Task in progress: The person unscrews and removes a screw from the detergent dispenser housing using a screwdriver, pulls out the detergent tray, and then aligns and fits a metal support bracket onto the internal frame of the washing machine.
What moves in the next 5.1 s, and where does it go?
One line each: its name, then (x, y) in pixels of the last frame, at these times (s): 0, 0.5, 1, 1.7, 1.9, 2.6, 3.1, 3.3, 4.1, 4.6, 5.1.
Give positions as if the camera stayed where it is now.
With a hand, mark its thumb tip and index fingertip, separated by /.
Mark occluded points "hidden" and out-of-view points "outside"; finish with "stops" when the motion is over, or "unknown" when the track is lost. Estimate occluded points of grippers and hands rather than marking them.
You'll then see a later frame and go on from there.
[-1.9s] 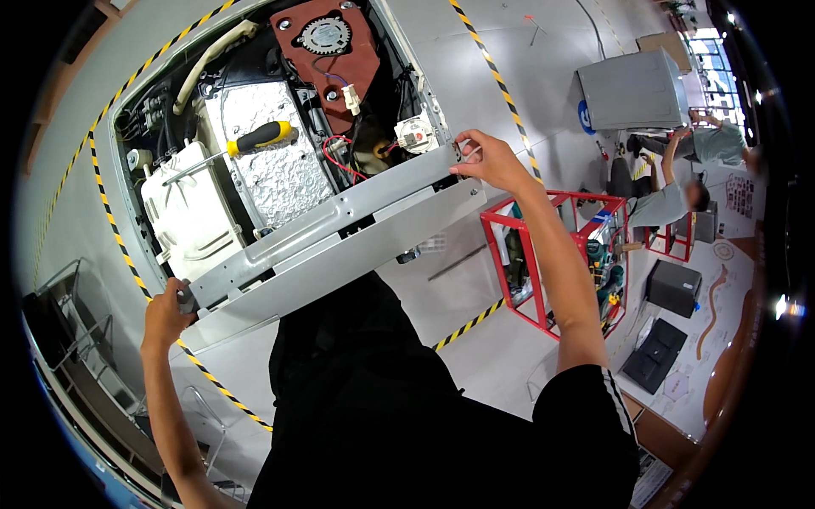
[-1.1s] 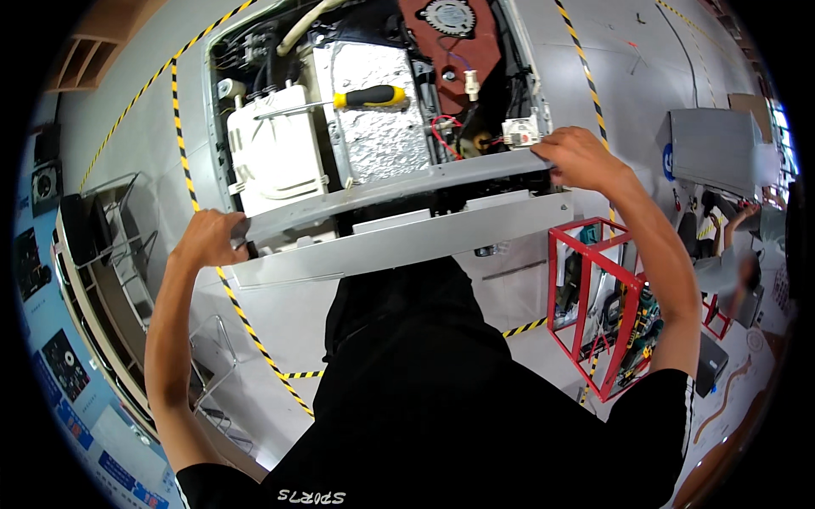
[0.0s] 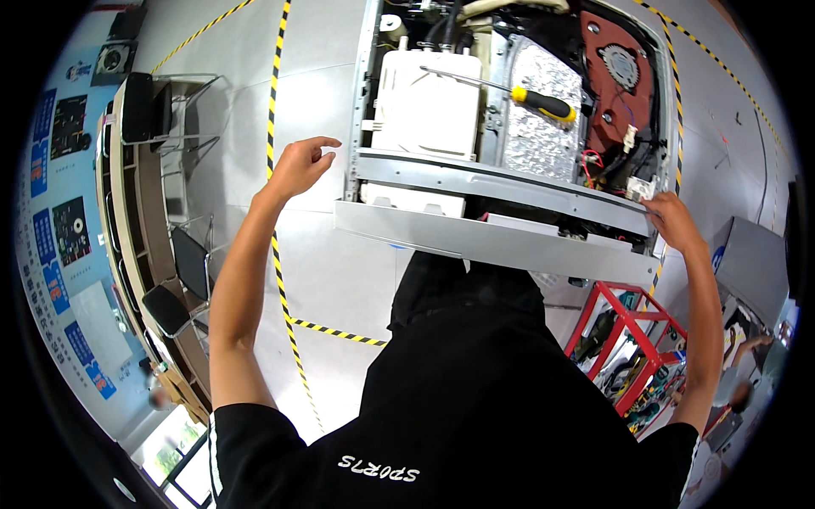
long grey metal support bracket: (512, 190) (504, 187) (502, 190) (528, 198) (529, 200) (530, 195) (530, 194) (528, 193) (512, 193) (514, 192) (498, 194)
left hand: (333, 158)/(339, 146) (353, 178)/(367, 143) (354, 184)/(365, 150) (334, 188)/(348, 147) (329, 186)/(344, 146) (324, 186)/(334, 147) (324, 185)/(336, 147) (331, 185)/(341, 146) (328, 194)/(324, 174) (338, 194)/(338, 181) (371, 182)/(367, 162)
right hand: (654, 218)/(645, 204) (648, 215)/(644, 202) (648, 217)/(646, 203) (654, 239)/(657, 218) (651, 238)/(652, 211) (638, 239)/(643, 206) (639, 237)/(643, 205) (642, 238)/(646, 205) (525, 232)/(545, 187) (531, 230)/(551, 187) (523, 232)/(543, 190)

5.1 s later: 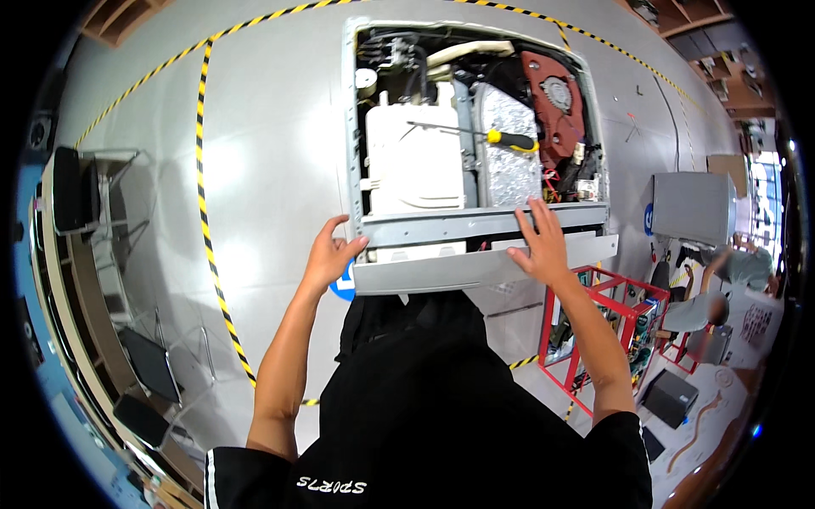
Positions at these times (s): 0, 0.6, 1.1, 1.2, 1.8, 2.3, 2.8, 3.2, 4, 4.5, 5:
long grey metal support bracket: (486, 224) (488, 216) (479, 208) (481, 207) (483, 210) (486, 214) (490, 221) (488, 224) stops
left hand: (365, 241)/(349, 221) (336, 236)/(320, 222) (319, 231)/(315, 232) (321, 230)/(320, 229) (317, 234)/(319, 235) (318, 233)/(315, 229) (324, 240)/(336, 238) (334, 257)/(346, 258) (371, 242)/(360, 232) (369, 241)/(360, 230) (365, 237)/(347, 228)
right hand: (510, 250)/(520, 211) (499, 250)/(514, 210) (499, 244)/(512, 211) (500, 244)/(512, 211) (499, 246)/(514, 211) (502, 243)/(514, 210) (514, 224)/(524, 201) (455, 219)/(467, 201) (463, 217)/(481, 206) (462, 218)/(482, 208) (450, 221)/(469, 200)

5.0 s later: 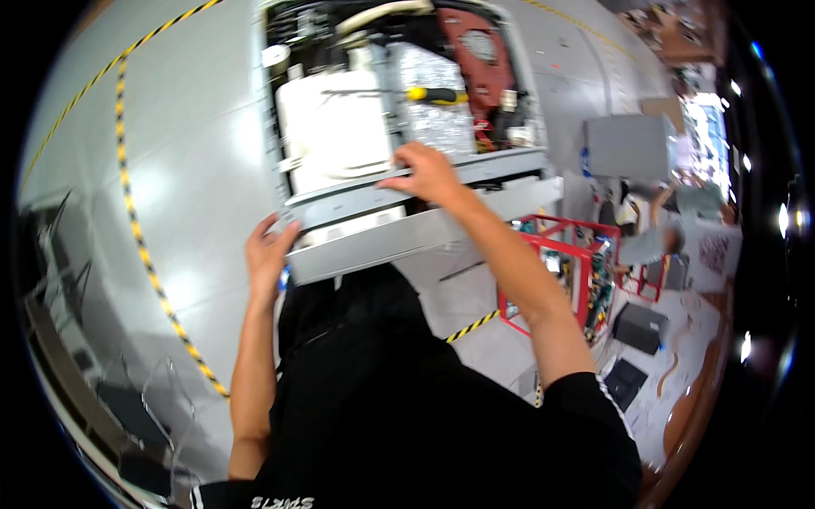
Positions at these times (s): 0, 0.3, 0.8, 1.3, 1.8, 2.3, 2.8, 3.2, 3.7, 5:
long grey metal support bracket: (418, 186) (432, 181) (432, 172) (427, 175) (429, 178) (415, 179) (434, 177) (418, 180) (410, 181) (408, 212)
left hand: (296, 223)/(277, 218) (286, 223)/(267, 219) (265, 225)/(259, 230) (254, 232)/(255, 238) (255, 235)/(257, 240) (261, 236)/(269, 224) (269, 241)/(280, 233) (268, 235)/(280, 235) (302, 230)/(288, 216) (285, 259)/(296, 276)
right hand: (381, 189)/(398, 164) (449, 170)/(460, 153) (534, 162)/(534, 161) (522, 166)/(519, 165) (530, 164)/(526, 167) (535, 162)/(537, 160) (543, 150)/(548, 140) (430, 189)/(421, 160) (429, 196)/(422, 164) (444, 197)/(425, 185)

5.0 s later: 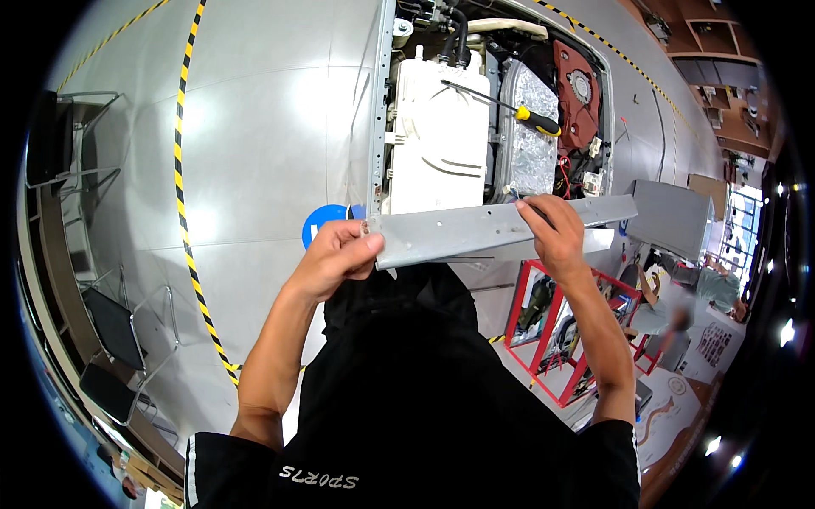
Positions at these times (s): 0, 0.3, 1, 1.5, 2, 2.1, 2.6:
long grey metal support bracket: (507, 224) (505, 236) (515, 205) (508, 188) (502, 188) (505, 190) (518, 199)
left hand: (376, 230)/(379, 251) (385, 253)/(366, 273) (355, 199)/(361, 202) (356, 203)/(341, 200) (365, 203)/(355, 202) (365, 201)/(353, 202) (332, 193)/(341, 166)
right hand: (531, 220)/(522, 203) (530, 231)/(520, 209) (493, 227)/(501, 183) (466, 210)/(474, 173) (466, 210)/(474, 178) (465, 208)/(472, 179) (487, 209)/(503, 181)

